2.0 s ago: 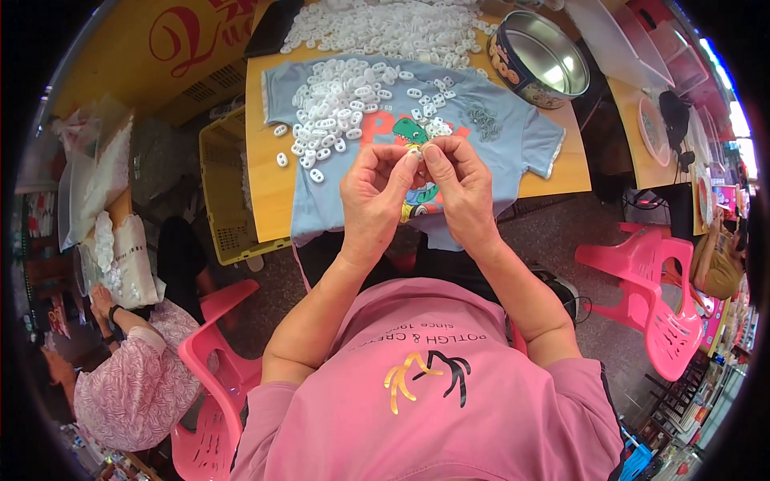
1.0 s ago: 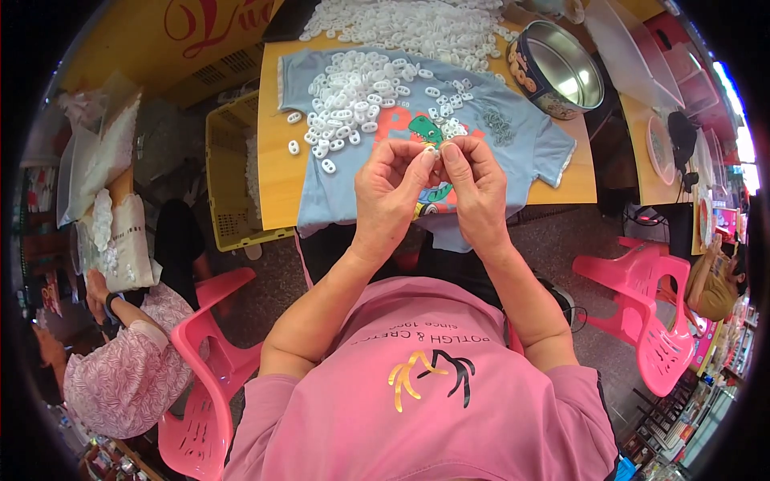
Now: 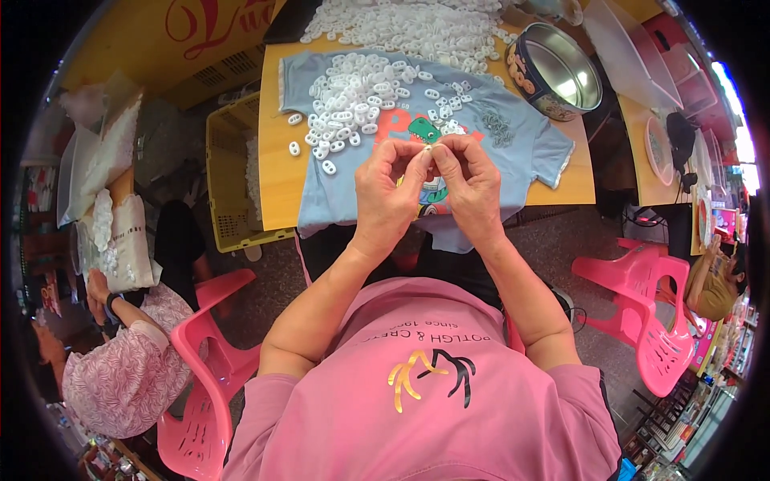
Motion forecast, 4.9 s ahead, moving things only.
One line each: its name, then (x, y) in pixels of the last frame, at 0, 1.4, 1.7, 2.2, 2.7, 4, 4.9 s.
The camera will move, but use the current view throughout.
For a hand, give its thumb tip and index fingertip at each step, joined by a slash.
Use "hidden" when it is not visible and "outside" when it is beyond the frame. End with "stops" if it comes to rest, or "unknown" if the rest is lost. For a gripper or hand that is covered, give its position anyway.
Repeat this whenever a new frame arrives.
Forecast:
right hand: (439, 150)/(434, 147) (448, 147)/(447, 145) (442, 147)/(443, 145) (450, 141)/(445, 141) (450, 144)/(447, 145) (435, 134)/(432, 137) (440, 142)/(442, 143)

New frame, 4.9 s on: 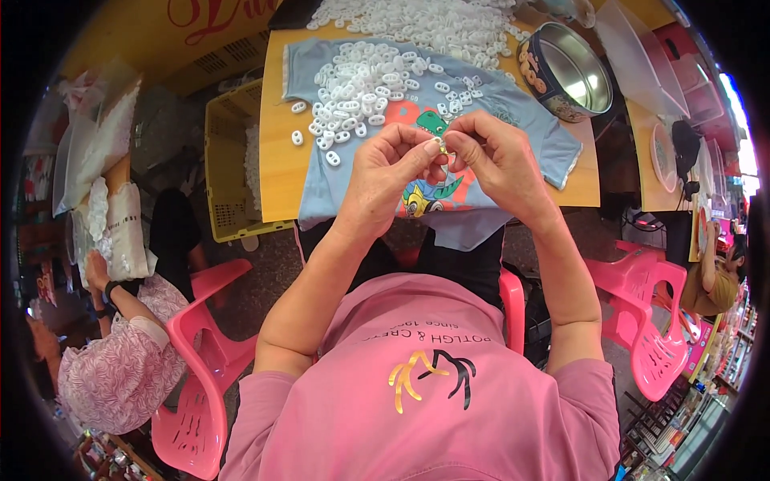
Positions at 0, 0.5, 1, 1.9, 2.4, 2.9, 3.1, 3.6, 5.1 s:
tiny metal spring: (443, 147) (441, 144) (443, 142) hidden hidden hidden (452, 133) (460, 144) (452, 151)
left hand: (434, 142)/(436, 143) (433, 141)/(432, 141) (436, 143)/(434, 142) (426, 139)/(427, 139) (433, 145)/(433, 145) (437, 132)/(434, 134) (439, 132)/(441, 133) (450, 141)/(448, 142) (440, 154)/(439, 152)
right hand: (452, 137)/(453, 138) (452, 136)/(452, 137) (452, 134)/(452, 135) (444, 134)/(441, 137) (446, 139)/(452, 141) (448, 132)/(456, 135) (465, 130)/(463, 135) (470, 140)/(477, 131) (463, 151)/(465, 145)

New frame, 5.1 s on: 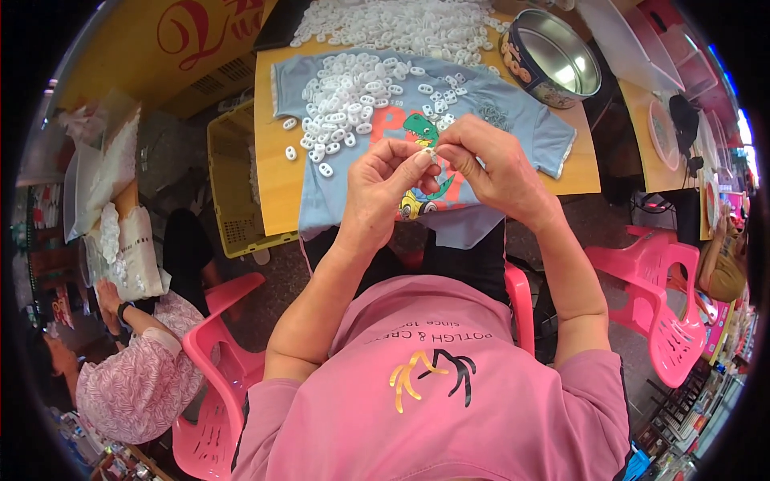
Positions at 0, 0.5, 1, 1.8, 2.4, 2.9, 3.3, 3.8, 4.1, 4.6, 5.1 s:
small white plastic cord-lock insert: (430, 152) (432, 159) (403, 147) (382, 133) (399, 140) stops
white oval two-hole plastic shell: hidden hidden hidden (414, 115) (424, 130) (425, 128) (422, 128) (418, 128) (416, 129) (412, 129) (407, 136)
tiny metal spring: (436, 152) hidden hidden hidden (406, 146) hidden hidden hidden hidden hidden hidden
left hand: (424, 155)/(424, 153) (434, 164)/(430, 164) (403, 151)/(403, 151) (382, 136)/(385, 133) (394, 142)/(399, 138) (397, 149)/(400, 143) stops
right hand: (446, 150)/(448, 144) (441, 160)/(447, 159) (426, 135)/(425, 133) (420, 116)/(414, 110) (439, 133)/(423, 125) (443, 127)/(426, 120) (439, 129)/(429, 121) (434, 136)/(430, 120) (433, 137)/(429, 122) (428, 140)/(421, 122) (422, 146)/(414, 128)

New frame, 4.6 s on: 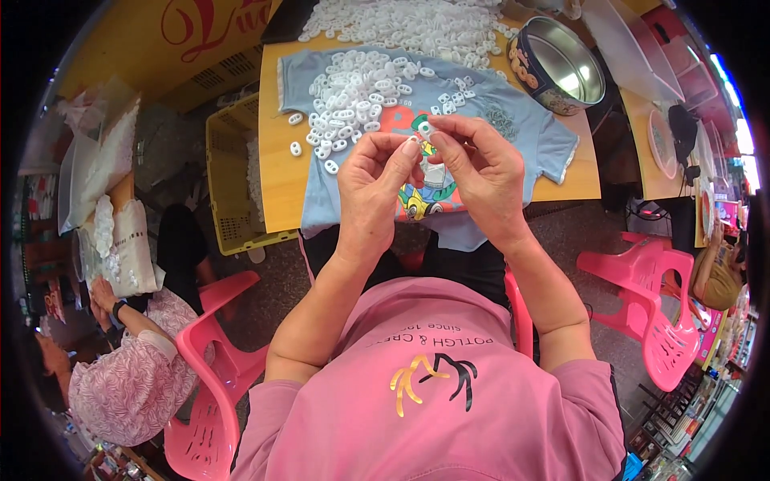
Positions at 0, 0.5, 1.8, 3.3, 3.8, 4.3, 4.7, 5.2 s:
small white plastic cord-lock insert: (413, 139) (414, 141) (378, 157) hidden hidden (449, 170) (456, 171) (464, 160)
left hand: (412, 145)/(411, 143) (412, 145)/(413, 146) (376, 168)/(407, 154) (391, 160)/(396, 144) (431, 178)/(429, 166) (443, 185)/(451, 168) (449, 184)/(459, 170) (459, 175)/(463, 162)
right hand: (440, 141)/(434, 122) (434, 147)/(427, 129) (396, 163)/(410, 109) (427, 133)/(421, 129) (445, 176)/(435, 168) (464, 173)/(455, 172) (473, 172)/(459, 174) (477, 163)/(466, 173)

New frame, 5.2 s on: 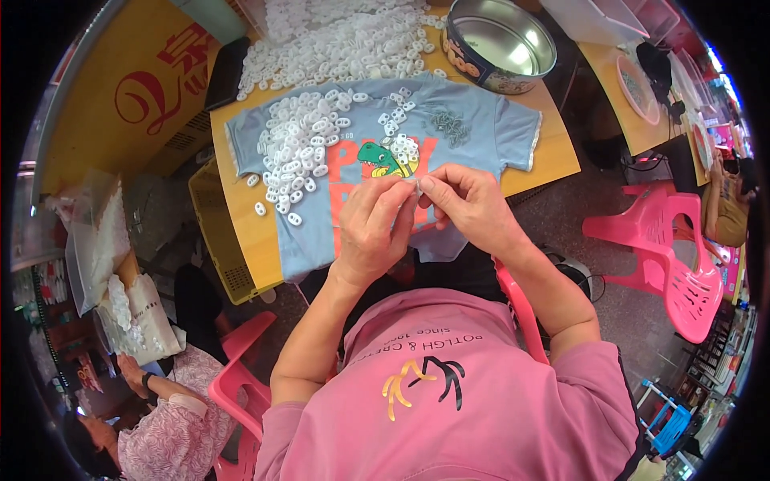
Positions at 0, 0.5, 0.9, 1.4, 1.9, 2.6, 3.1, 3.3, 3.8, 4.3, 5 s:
small white plastic cord-lock insert: (411, 182) (406, 182) (372, 186) (359, 176) (372, 175) (372, 185) (366, 183) (361, 177) (365, 181) stops
tiny metal spring: hidden hidden hidden hidden (385, 173) (379, 180) (372, 179) (372, 179) (374, 181) (377, 178) (373, 187)
left hand: (413, 196)/(410, 185) (404, 190)/(397, 181) (374, 196)/(369, 191) (356, 184)/(361, 181) (370, 185)/(373, 178) (370, 196)/(370, 186) (369, 194)/(369, 188) (360, 185)/(363, 180) (363, 191)/(370, 188) (373, 188)/(373, 183) (364, 193)/(369, 190)
right hand: (425, 181)/(419, 193) (428, 149)/(431, 155) (432, 127)/(436, 123) (434, 128)/(435, 117) (395, 165)/(389, 163) (389, 172)/(380, 172) (383, 178)/(376, 174) (378, 170)/(371, 172) (383, 178)/(377, 172) (386, 175)/(388, 172) (387, 188)/(388, 177)

